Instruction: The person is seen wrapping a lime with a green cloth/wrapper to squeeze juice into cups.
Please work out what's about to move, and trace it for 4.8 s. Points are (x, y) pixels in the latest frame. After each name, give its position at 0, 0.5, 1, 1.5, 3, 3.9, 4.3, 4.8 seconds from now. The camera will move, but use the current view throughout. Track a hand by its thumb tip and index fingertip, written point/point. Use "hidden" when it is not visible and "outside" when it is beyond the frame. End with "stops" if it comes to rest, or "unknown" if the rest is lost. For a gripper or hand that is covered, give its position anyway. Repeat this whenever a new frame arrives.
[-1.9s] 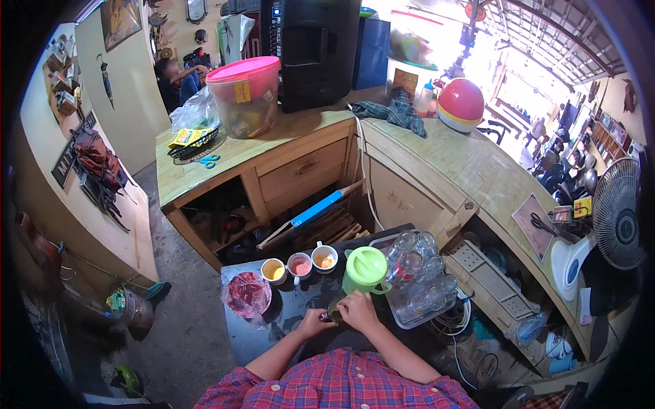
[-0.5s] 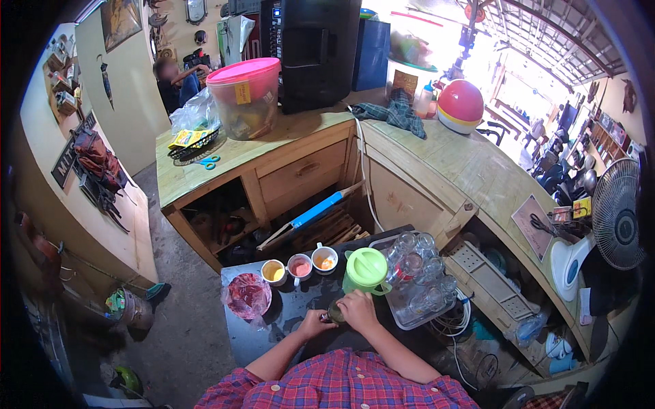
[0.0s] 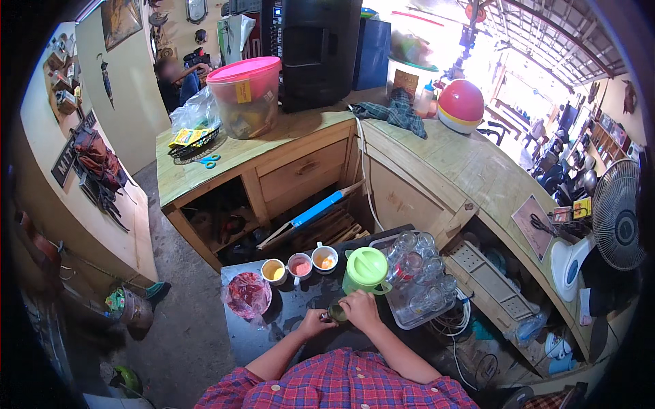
left hand: (338, 324)/(330, 318) (338, 324)/(328, 319) (338, 324)/(329, 318) (336, 325)/(329, 318) (329, 312)/(330, 296) (333, 305)/(331, 300) (332, 309)/(330, 307) (333, 309)/(332, 306)
right hand: (343, 304)/(344, 304) (341, 305)/(343, 305) (342, 305)/(343, 306) (342, 304)/(344, 304) (339, 304)/(340, 305) (347, 324)/(355, 307) (329, 323)/(342, 297) (329, 324)/(341, 298)

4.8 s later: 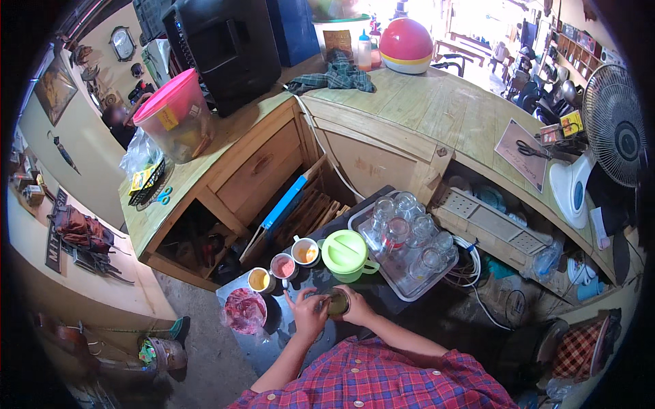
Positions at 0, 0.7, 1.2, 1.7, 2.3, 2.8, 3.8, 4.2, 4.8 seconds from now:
green lidded plastic pitcher: (346, 256) (346, 256) (347, 253) (354, 257) (350, 266) (344, 271) stops
right hand: (332, 316)/(336, 287) (334, 316)/(339, 285) (351, 253)/(359, 251) (362, 244)/(363, 236) (355, 251)/(359, 243) (349, 257)/(355, 245) stops

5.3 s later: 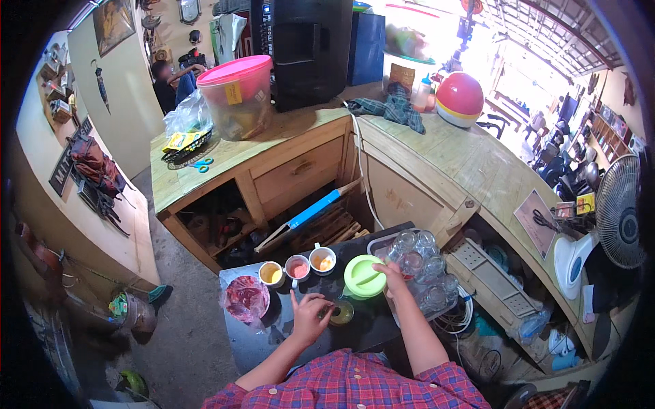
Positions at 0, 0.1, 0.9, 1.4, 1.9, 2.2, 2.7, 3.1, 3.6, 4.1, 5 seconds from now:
left hand: (331, 310)/(330, 306) (332, 310)/(331, 305) (336, 314)/(336, 310) (335, 326)/(325, 300) stops
right hand: (372, 265)/(375, 261) (374, 264)/(374, 261) (357, 314)/(364, 300) (349, 309)/(347, 303) (337, 313)/(339, 311) (338, 309)/(341, 308) stops

